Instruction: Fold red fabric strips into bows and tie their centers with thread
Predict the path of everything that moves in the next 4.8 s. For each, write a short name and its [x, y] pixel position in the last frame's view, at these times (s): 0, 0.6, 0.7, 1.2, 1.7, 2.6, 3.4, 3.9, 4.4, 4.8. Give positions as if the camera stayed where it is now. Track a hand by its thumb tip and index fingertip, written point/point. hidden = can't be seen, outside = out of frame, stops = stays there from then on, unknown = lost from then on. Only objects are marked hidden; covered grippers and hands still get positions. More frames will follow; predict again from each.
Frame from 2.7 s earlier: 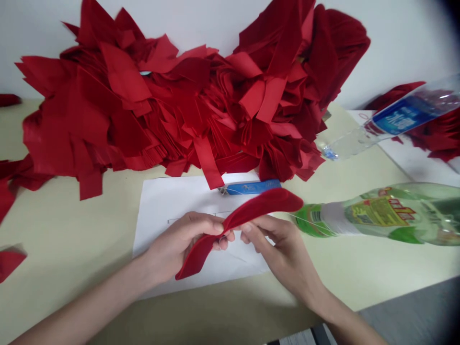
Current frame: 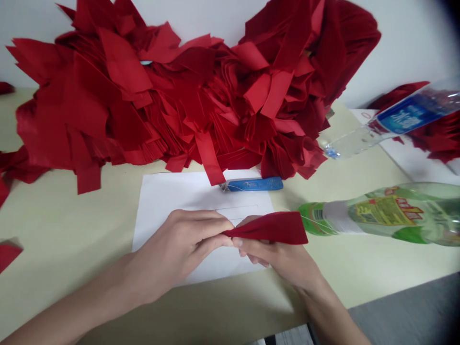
red fabric bow: [234, 233] [234, 235] [234, 234] [235, 229] [234, 229] [229, 224] [225, 245] [227, 219] [223, 215] [233, 277]
thin pale thread: [313, 222] [313, 222] [313, 222] [313, 222] [313, 222] [305, 219] [291, 212] stops
left hand: [233, 235]/[231, 248] [236, 239]/[230, 251] [234, 236]/[230, 251] [229, 229]/[236, 245] [229, 232]/[235, 244] [228, 222]/[235, 235] [224, 247]/[223, 269] [228, 217]/[231, 236] [223, 214]/[224, 230] [232, 264]/[227, 278]
right hand: [232, 239]/[238, 247] [233, 240]/[246, 254] [233, 239]/[245, 254] [231, 232]/[243, 249] [229, 230]/[245, 251] [230, 231]/[227, 238] [235, 249]/[233, 260] [241, 241]/[234, 244] [237, 239]/[228, 240] [240, 238]/[241, 250]

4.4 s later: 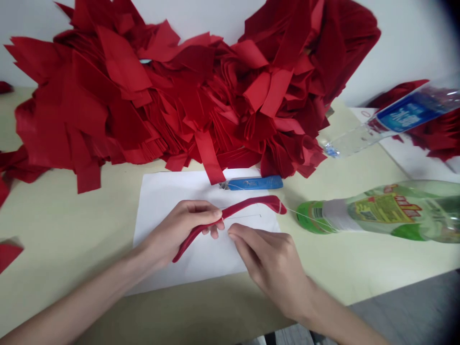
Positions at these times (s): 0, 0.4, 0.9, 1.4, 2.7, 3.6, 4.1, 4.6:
red fabric bow: [224, 214] [233, 274] [227, 220] [236, 254] [233, 227] [233, 277] [228, 214] [228, 217]
thin pale thread: [289, 210] [288, 209] [235, 225] [292, 211] [240, 231] [290, 209] [236, 224] [289, 209]
left hand: [223, 213]/[224, 229] [232, 262]/[228, 276] [226, 216]/[226, 234] [232, 248]/[227, 262] [236, 224]/[233, 244] [235, 269]/[228, 280] [229, 213]/[229, 227] [224, 218]/[223, 230]
right hand: [237, 237]/[228, 238] [240, 236]/[241, 248] [234, 234]/[229, 244] [238, 231]/[239, 242] [242, 232]/[241, 242] [235, 242]/[236, 255] [244, 229]/[241, 232] [237, 234]/[234, 236]

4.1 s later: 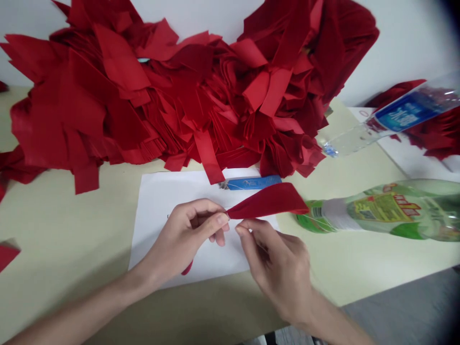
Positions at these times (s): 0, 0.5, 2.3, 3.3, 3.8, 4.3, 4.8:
red fabric bow: [228, 214] [228, 217] [220, 201] [236, 262] [219, 233] [222, 217] [222, 222]
thin pale thread: [236, 224] [289, 209] [291, 210] [294, 212] [292, 209] [308, 215] [308, 215]
left hand: [229, 213]/[229, 227] [224, 217]/[223, 230] [218, 201]/[218, 221] [237, 258]/[227, 260] [213, 239]/[212, 245] [223, 219]/[214, 221] [221, 227]/[218, 229]
right hand: [244, 229]/[241, 232] [237, 234]/[234, 236] [311, 208]/[298, 217] [237, 254]/[235, 263] [229, 234]/[228, 241] [232, 242]/[225, 233] [227, 224]/[226, 221]

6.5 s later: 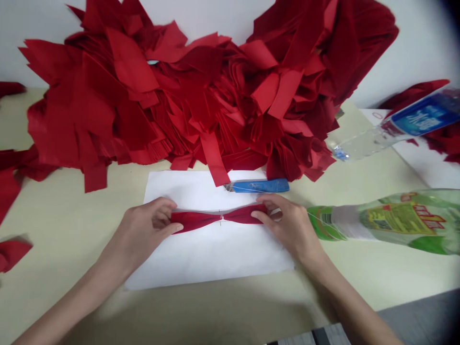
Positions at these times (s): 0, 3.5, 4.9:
red fabric strip: hidden [179, 240] [303, 255]
left hand: [182, 223]/[177, 210] [171, 245]/[160, 252] [179, 225]/[172, 231]
right hand: [256, 210]/[258, 201] [242, 246]/[210, 250] unknown

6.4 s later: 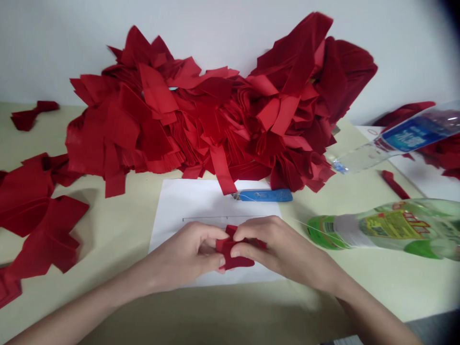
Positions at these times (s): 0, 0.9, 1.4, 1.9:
red fabric strip: [234, 251] [229, 284] [213, 234] [229, 234]
left hand: [227, 262]/[241, 265] [210, 278]/[218, 297] [162, 224]/[163, 231] [177, 236]/[183, 231]
right hand: [234, 248]/[240, 259] [242, 303]/[251, 282] [273, 241]/[270, 243] [283, 218]/[281, 231]

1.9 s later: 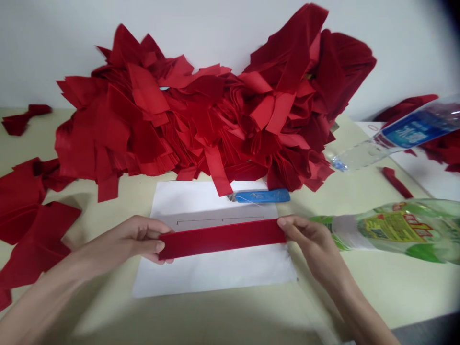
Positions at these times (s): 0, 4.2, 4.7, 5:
red fabric strip: [223, 238] [232, 228] [242, 228] [242, 227]
left hand: [169, 240]/[177, 234] [154, 232]/[147, 230] [232, 234]/[226, 233] [201, 255]/[223, 235]
right hand: [279, 220]/[277, 233] [296, 224]/[301, 224] [292, 226]/[296, 227] [291, 225]/[295, 226]

